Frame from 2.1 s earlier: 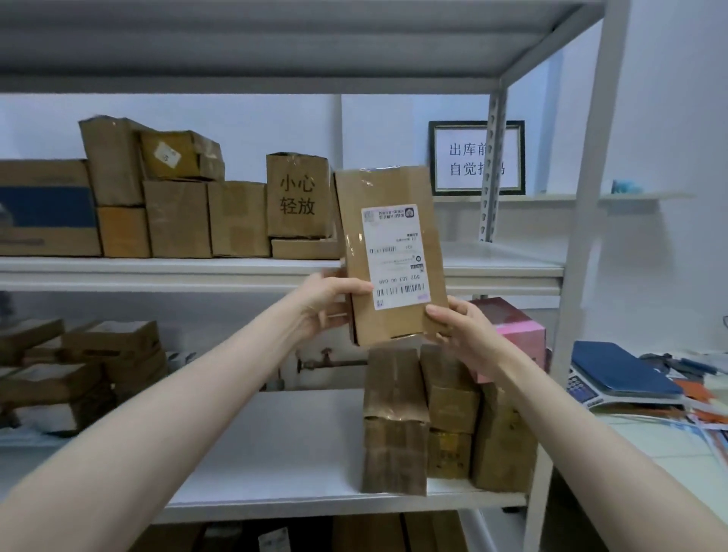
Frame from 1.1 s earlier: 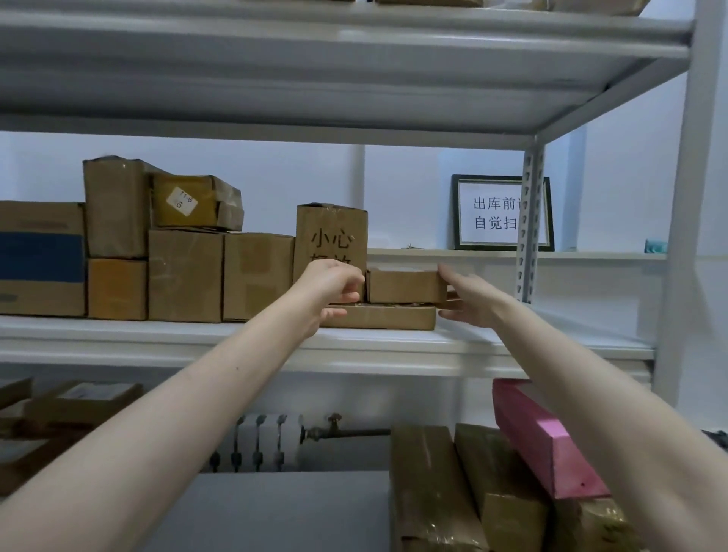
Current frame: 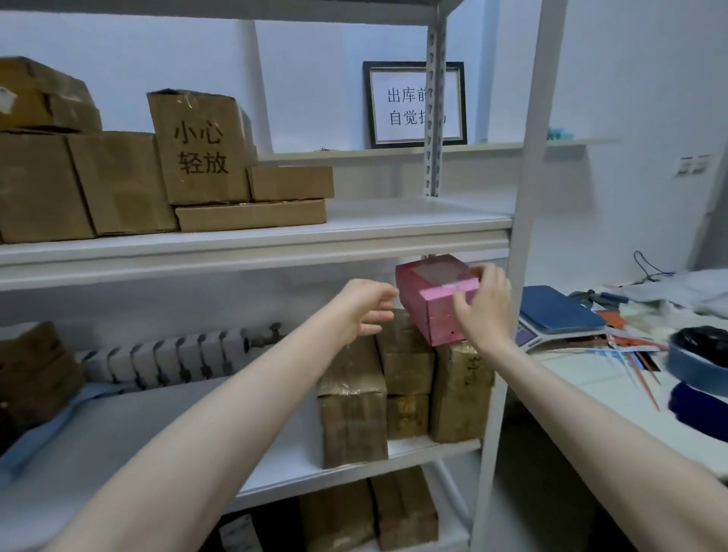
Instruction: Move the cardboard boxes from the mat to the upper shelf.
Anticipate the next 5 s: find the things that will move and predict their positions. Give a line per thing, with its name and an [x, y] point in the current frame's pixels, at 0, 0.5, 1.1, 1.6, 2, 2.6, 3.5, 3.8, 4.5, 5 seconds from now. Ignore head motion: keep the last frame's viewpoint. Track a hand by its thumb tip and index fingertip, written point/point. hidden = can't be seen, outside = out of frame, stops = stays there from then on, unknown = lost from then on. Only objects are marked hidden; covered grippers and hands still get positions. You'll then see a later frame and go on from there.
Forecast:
pink box: [438, 298] [439, 300] [403, 303] [312, 329] [248, 349] [251, 209] [113, 46] [113, 73] [106, 79] [106, 79]
left hand: [396, 294]/[397, 297] [423, 290]/[402, 323] [401, 290]/[399, 308] [266, 318]/[274, 360] [180, 323]/[195, 334] [138, 178]/[151, 195] outside outside [142, 203]/[149, 192] [326, 309]/[336, 306]
right hand: [460, 286]/[470, 273] [462, 295]/[482, 276] [415, 332]/[422, 281] [325, 370]/[340, 295] [285, 347]/[278, 320] [288, 212]/[311, 182] [17, 45]/outside [17, 71]/[108, 22] [183, 169]/[178, 155] [375, 283]/[375, 276]

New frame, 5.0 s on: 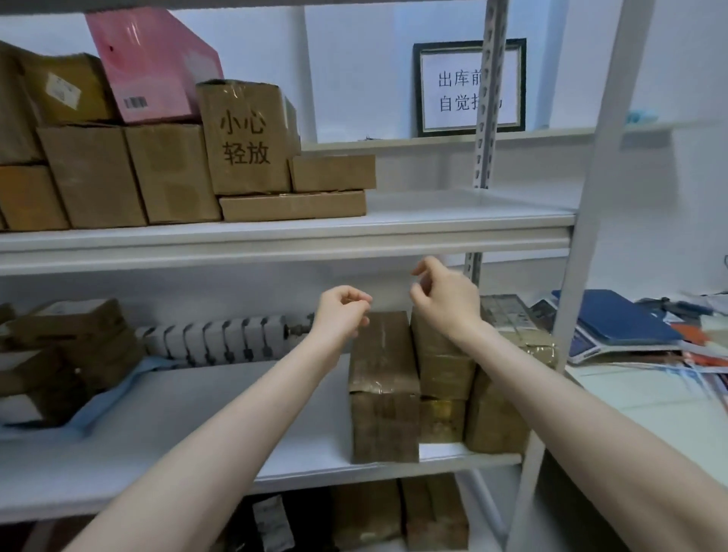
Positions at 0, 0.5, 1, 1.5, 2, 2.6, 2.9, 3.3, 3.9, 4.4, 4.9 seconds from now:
taped cardboard box marked 3-2-112: [518, 330] [508, 338] [515, 334] [454, 352] [402, 311] [397, 202] [449, 103] [371, 48] [323, 109] stops
left hand: [362, 307]/[372, 304] [411, 339]/[421, 333] [420, 341]/[429, 337] [409, 319]/[384, 333] [355, 295]/[353, 302] [337, 198]/[335, 219] [317, 177]/[304, 185] [278, 139]/[278, 137] [286, 148]/[280, 139] [345, 166]/[345, 155] [430, 265]/[434, 261]
right hand: [415, 282]/[416, 274] [478, 353]/[534, 324] [492, 332]/[548, 308] [480, 329]/[499, 286] [478, 267]/[448, 277] [479, 237]/[473, 192] [473, 135]/[535, 121] [344, 85]/[434, 33] [313, 132]/[358, 84] [390, 170]/[387, 158] [450, 278]/[455, 283]

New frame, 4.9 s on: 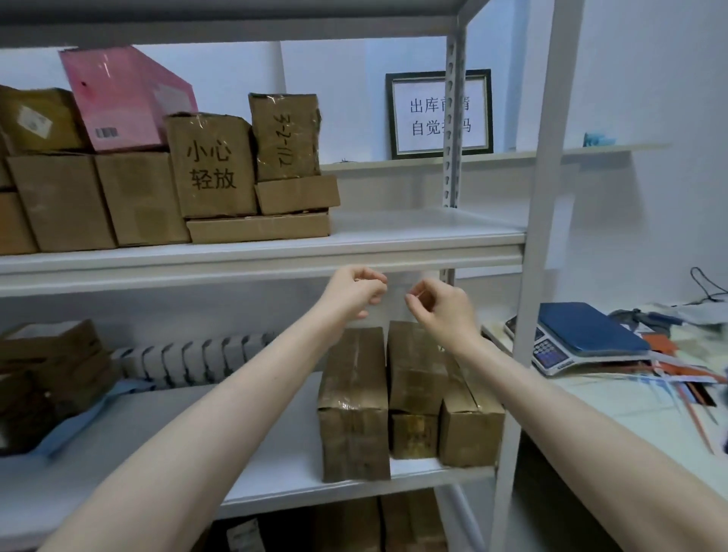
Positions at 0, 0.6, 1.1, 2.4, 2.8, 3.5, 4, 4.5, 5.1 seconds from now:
large checkered cardboard box with label marked 5-252: [354, 404] [355, 395] [351, 395] [317, 399] [299, 410] [377, 399] [488, 219] [510, 153] [468, 177]
left hand: [383, 283]/[387, 280] [344, 377]/[332, 371] [327, 393]/[326, 404] [302, 397]/[298, 401] [267, 385]/[236, 397] [233, 336]/[230, 350] [322, 176]/[315, 183] [412, 174]/[413, 164] [399, 187]/[404, 181]
right hand: [407, 295]/[412, 300] [387, 359]/[436, 336] [342, 400]/[380, 380] [315, 444]/[365, 387] [330, 402]/[369, 367] [479, 373]/[469, 325] [668, 210]/[652, 181] [528, 111]/[636, 53] [442, 147]/[508, 120]

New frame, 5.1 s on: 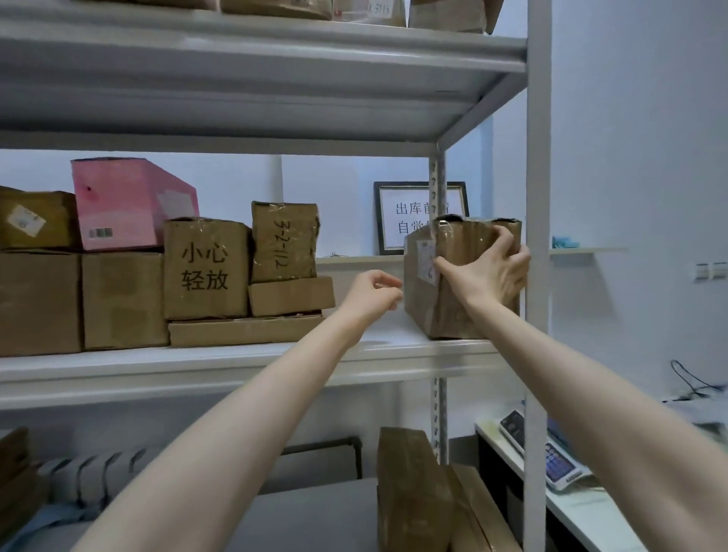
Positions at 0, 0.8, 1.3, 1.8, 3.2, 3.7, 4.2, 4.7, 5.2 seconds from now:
cardboard box with white OSITREE print: [413, 489] [413, 489] [413, 489] [409, 485] [334, 484] [390, 351] [389, 289] [359, 301] [368, 304]
left hand: [397, 292]/[402, 285] [428, 332]/[439, 320] [394, 455]/[399, 445] [355, 479]/[346, 466] [294, 445]/[268, 491] [308, 320]/[281, 364] [323, 327]/[306, 328] [306, 305]/[311, 296] [351, 315]/[355, 307]
right hand: [437, 254]/[497, 232] [464, 333]/[461, 311] [443, 443]/[444, 454] [375, 492]/[439, 458] [398, 541]/[421, 411] [432, 397]/[488, 304] [373, 304]/[440, 250] [331, 307]/[390, 271] [400, 332]/[393, 318]

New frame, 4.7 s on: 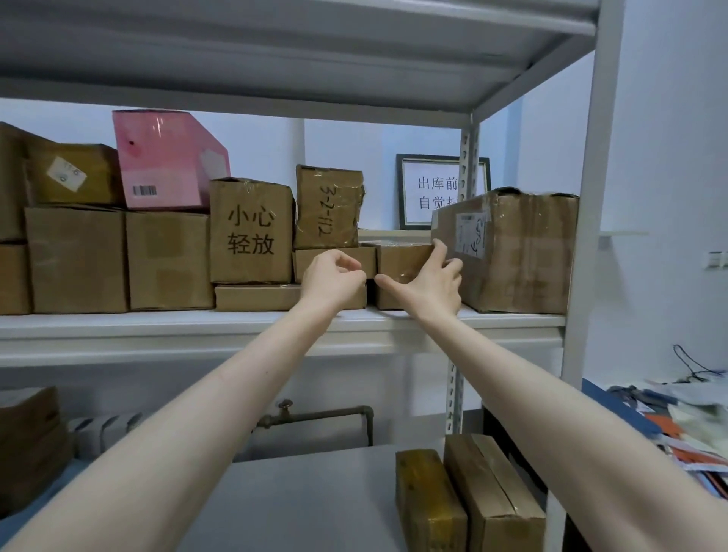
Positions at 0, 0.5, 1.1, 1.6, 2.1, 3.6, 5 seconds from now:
plain brown cardboard box: [495, 497] [495, 497] [495, 497] [493, 508] [488, 469] [472, 318] [403, 191]
left hand: [357, 274]/[362, 266] [403, 285]/[407, 278] [461, 420]/[465, 420] [426, 451]/[420, 443] [433, 445]/[416, 428] [503, 289]/[447, 205] [355, 261]/[349, 238]
right hand: [377, 277]/[436, 244] [447, 305]/[440, 291] [493, 445]/[501, 434] [469, 510]/[517, 472] [467, 471]/[510, 431] [592, 372]/[547, 264] [416, 217]/[446, 203]

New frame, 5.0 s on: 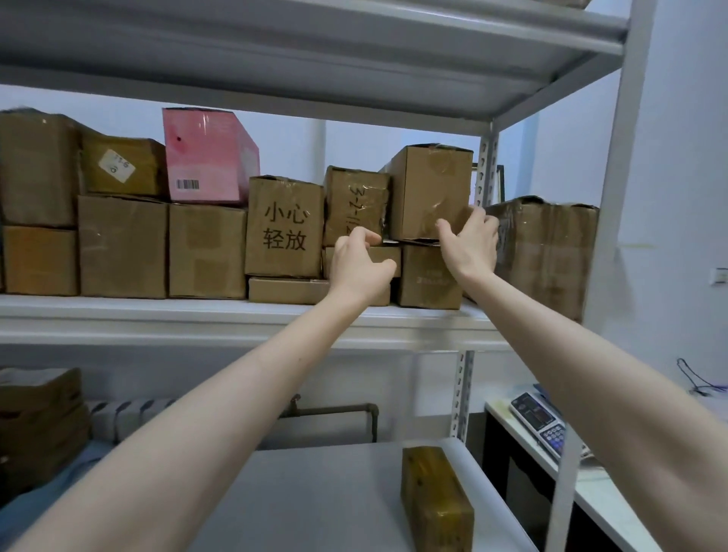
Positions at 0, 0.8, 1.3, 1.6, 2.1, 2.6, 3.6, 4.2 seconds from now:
large checkered cardboard box with label marked 5-252: [540, 257] [540, 257] [540, 257] [540, 257] [540, 257] [540, 257] [521, 259] [508, 253]
plain brown cardboard box: [429, 193] [446, 190] stops
small cardboard box with yellow tape: [436, 501] [436, 501] [435, 504] [434, 505] [406, 504] [440, 450] [425, 272] [412, 258]
left hand: [387, 259]/[380, 237] [455, 378]/[447, 360] [400, 445]/[389, 430] [387, 443]/[379, 432] [373, 451]/[360, 441] [446, 436]/[418, 443] [424, 249]/[368, 262] [403, 238]/[358, 254]
right hand: [443, 219]/[470, 208] [465, 409]/[466, 407] [421, 493]/[458, 457] [416, 511]/[451, 473] [426, 492]/[435, 473] [526, 447]/[473, 432] [493, 275]/[548, 242] [476, 271]/[558, 231]

